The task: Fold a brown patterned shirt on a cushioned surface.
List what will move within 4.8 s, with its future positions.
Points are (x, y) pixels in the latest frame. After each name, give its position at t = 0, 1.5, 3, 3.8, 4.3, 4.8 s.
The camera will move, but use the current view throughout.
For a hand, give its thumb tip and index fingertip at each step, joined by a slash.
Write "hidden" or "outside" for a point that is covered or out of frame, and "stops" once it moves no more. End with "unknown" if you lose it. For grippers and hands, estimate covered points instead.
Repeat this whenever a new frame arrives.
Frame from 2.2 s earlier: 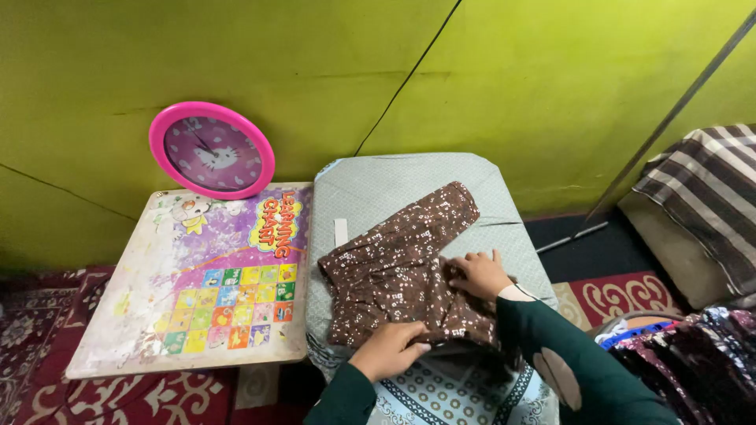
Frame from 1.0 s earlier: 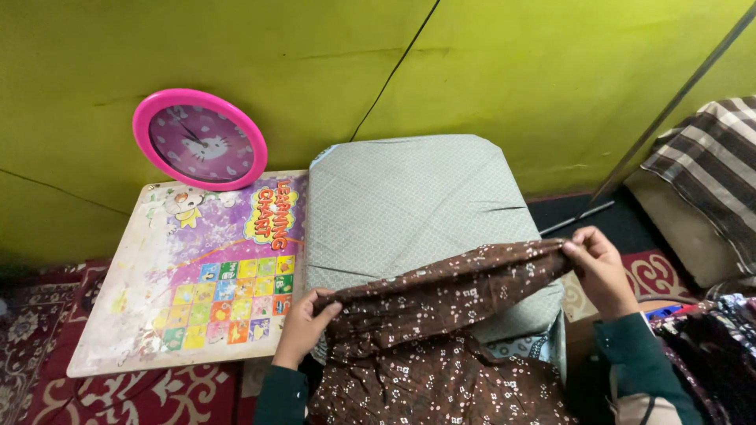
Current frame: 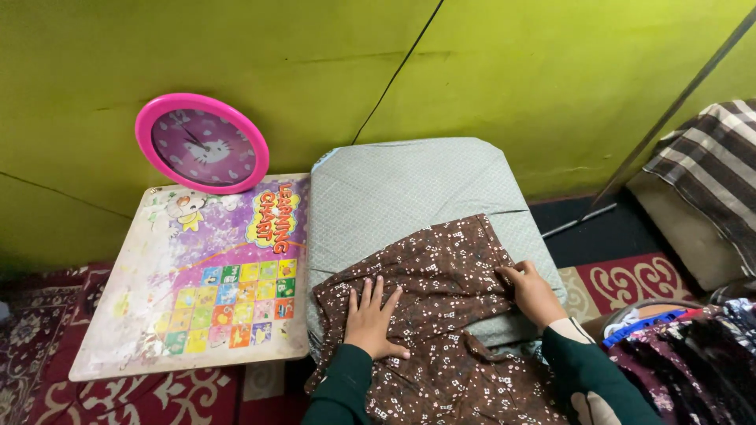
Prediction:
brown patterned garment: (428, 325) (415, 316) (427, 374) (456, 204) (426, 246) (424, 257)
left hand: (405, 358)/(397, 288) (415, 333)/(385, 272) (366, 377)/(373, 361) (340, 247)/(356, 228) (357, 324)/(365, 312) (427, 312)/(402, 271)
right hand: (510, 287)/(498, 271) (421, 281)/(418, 246) (468, 348)/(461, 330) (542, 226)/(545, 193) (544, 298)/(548, 292) (439, 299)/(440, 267)

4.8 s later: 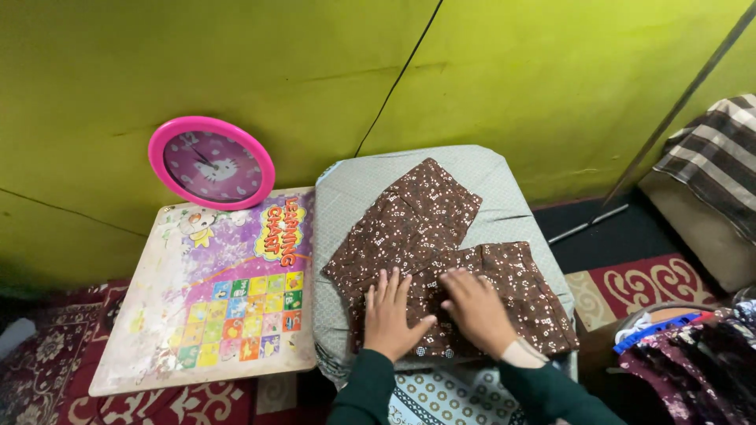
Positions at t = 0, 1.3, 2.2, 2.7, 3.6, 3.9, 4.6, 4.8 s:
brown patterned garment: (428, 262) (426, 262) (422, 292) (430, 335) (442, 334) (435, 337) (444, 341) (433, 359)
left hand: (431, 318)/(406, 277) (434, 328)/(402, 281) (433, 387)/(448, 374) outside (419, 323)/(393, 280) (418, 324)/(392, 279) (408, 309)/(388, 274) (362, 305)/(347, 272)
right hand: (444, 304)/(443, 272) (467, 281)/(480, 249) (479, 280)/(454, 258) (508, 339)/(498, 328) (482, 285)/(507, 254) (419, 328)/(414, 279) (505, 260)/(503, 252) (506, 315)/(508, 308)

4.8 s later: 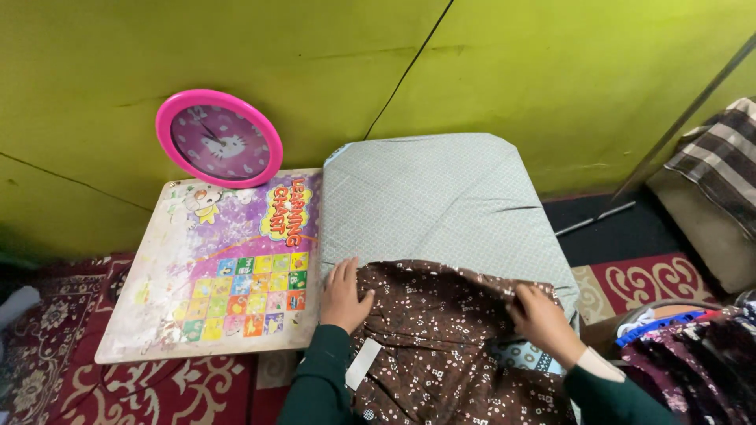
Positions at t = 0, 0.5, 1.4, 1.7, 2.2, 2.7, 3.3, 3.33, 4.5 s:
brown patterned garment: (437, 348) (428, 354) (452, 280) (469, 174) (447, 251) (455, 256) (449, 260) (449, 259) (449, 290)
left hand: (368, 292)/(354, 259) (365, 299)/(367, 298) (330, 194)/(334, 192) (351, 197)/(348, 184) (368, 318)/(374, 312) (420, 298)/(418, 269) (420, 301)/(409, 268) (420, 301)/(409, 268) (411, 363)/(423, 361)
right hand: (511, 309)/(514, 302) (478, 354)/(476, 334) (515, 268)/(518, 254) (522, 216)/(547, 179) (568, 312)/(563, 290) (427, 310)/(432, 273) (488, 290)/(514, 260) (474, 296)/(496, 262) (507, 259)/(503, 253)

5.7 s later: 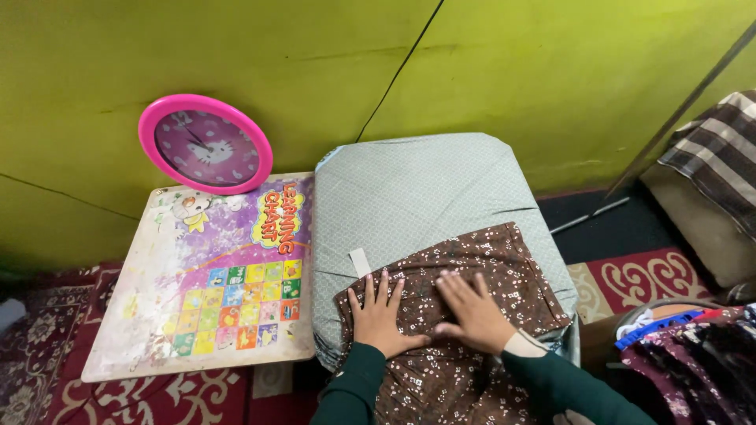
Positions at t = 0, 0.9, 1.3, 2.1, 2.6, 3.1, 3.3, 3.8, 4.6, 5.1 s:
brown patterned garment: (443, 336) (441, 357) (434, 377) (461, 235) (430, 242) (434, 256) (436, 254) (434, 253) (433, 253) (429, 263)
left hand: (426, 341)/(399, 280) (366, 308)/(341, 284) (367, 348)/(365, 334) (327, 214)/(316, 190) (360, 304)/(371, 299) (354, 331)/(359, 318) (408, 303)/(403, 274) (426, 317)/(404, 275) (440, 340)/(423, 279) (444, 351)/(450, 335)
right hand: (434, 329)/(438, 278) (504, 283)/(507, 274) (471, 378)/(485, 305) (545, 236)/(541, 208) (534, 308)/(517, 266) (561, 339)/(574, 324) (460, 298)/(466, 261) (507, 284)/(529, 255) (483, 275)/(498, 248) (501, 273)/(480, 243)

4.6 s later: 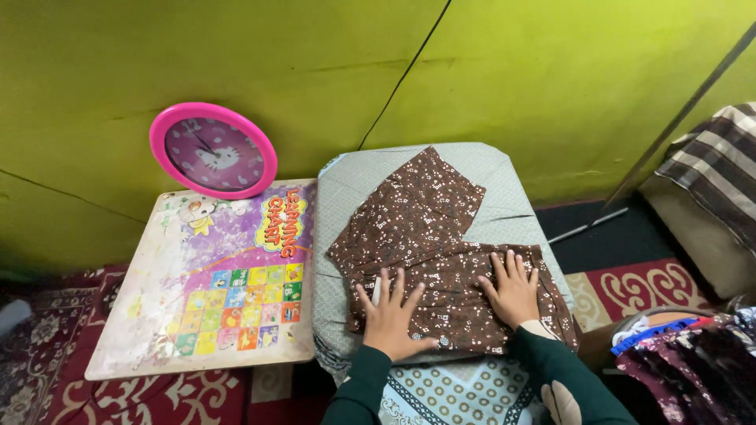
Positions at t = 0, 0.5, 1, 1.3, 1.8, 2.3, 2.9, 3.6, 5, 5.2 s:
brown patterned garment: (432, 257) (428, 267) (421, 319) (433, 331) (433, 330) (426, 332) (429, 342) (419, 367) (434, 248) (438, 249)
left hand: (438, 342)/(422, 283) (441, 352)/(448, 336) (374, 389)/(381, 395) (399, 328)/(402, 321) (420, 331)/(392, 280) (420, 332)/(392, 279) (407, 315)/(387, 276) (347, 327)/(341, 328) (358, 316)/(365, 305) (361, 323)/(363, 315)
right hand: (481, 280)/(496, 254) (498, 278)/(478, 248) (500, 297)/(494, 288) (485, 305)/(491, 292) (469, 289)/(481, 254) (413, 311)/(410, 266) (485, 251)/(483, 247) (457, 368)/(474, 339) (543, 295)/(541, 282) (563, 310)/(560, 299)

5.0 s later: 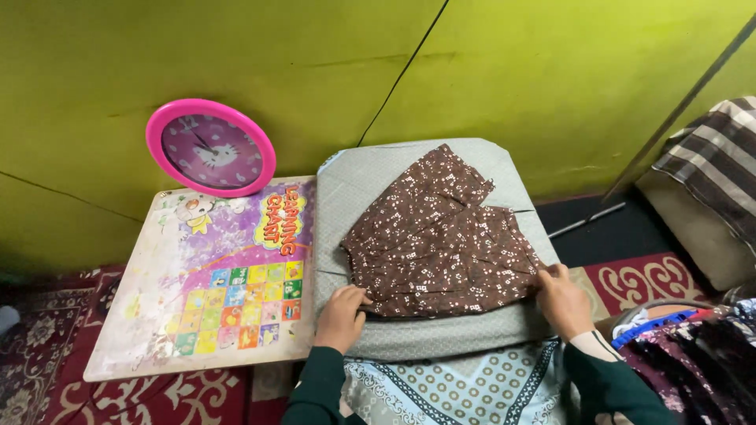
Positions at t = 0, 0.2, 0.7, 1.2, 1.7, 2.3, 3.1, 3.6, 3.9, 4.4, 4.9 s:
brown patterned garment: (435, 246) (438, 246) (442, 258) (437, 260) (436, 261) (433, 293) (436, 316) (428, 318) (432, 322) (434, 348) (437, 307)
left hand: (358, 314)/(366, 304) (362, 321)/(364, 314) (413, 312)/(396, 275) (416, 311)/(398, 275) (429, 329)/(410, 281) (388, 358)/(396, 355) (413, 318)/(388, 275) (412, 320)/(387, 277) (411, 317)/(387, 275) (351, 313)/(334, 290) (310, 249)/(309, 243)
right hand: (544, 292)/(542, 279) (564, 306)/(561, 295) (412, 324)/(412, 287) (480, 291)/(507, 257) (491, 264)/(503, 242) (532, 325)/(513, 319) (479, 273)/(499, 242) (446, 256)/(455, 227) (477, 234)/(464, 222) (515, 340)/(525, 334) (504, 288)/(510, 248)

